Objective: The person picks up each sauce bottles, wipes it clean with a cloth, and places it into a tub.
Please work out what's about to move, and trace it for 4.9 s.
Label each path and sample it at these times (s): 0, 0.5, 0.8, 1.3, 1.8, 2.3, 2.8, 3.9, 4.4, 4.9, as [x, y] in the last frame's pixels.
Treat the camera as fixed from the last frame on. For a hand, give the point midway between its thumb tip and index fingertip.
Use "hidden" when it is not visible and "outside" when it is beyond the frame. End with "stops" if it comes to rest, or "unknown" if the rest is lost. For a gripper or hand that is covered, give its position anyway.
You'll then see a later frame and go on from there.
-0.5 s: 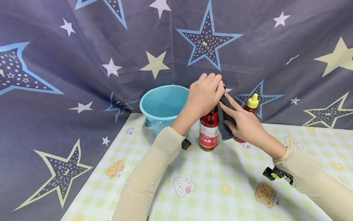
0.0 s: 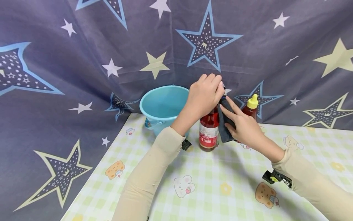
dark gray cloth: [227, 121] [227, 122] [227, 123] [226, 130] [226, 134] [225, 138] [226, 145] [240, 98] [228, 116] [229, 117]
right hand: [217, 115] [217, 116] [217, 118] [217, 123] [216, 128] [216, 132] [215, 137] [234, 91] [219, 101] [216, 108]

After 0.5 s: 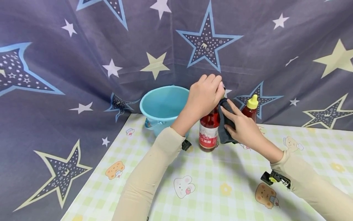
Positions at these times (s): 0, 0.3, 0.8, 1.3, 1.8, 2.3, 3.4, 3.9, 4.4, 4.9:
dark gray cloth: [227, 122] [227, 124] [226, 130] [226, 134] [225, 138] [226, 145] [240, 98] [228, 117] stops
right hand: [217, 116] [217, 118] [217, 123] [216, 128] [216, 132] [215, 137] [234, 91] [219, 101] [216, 108] [218, 112]

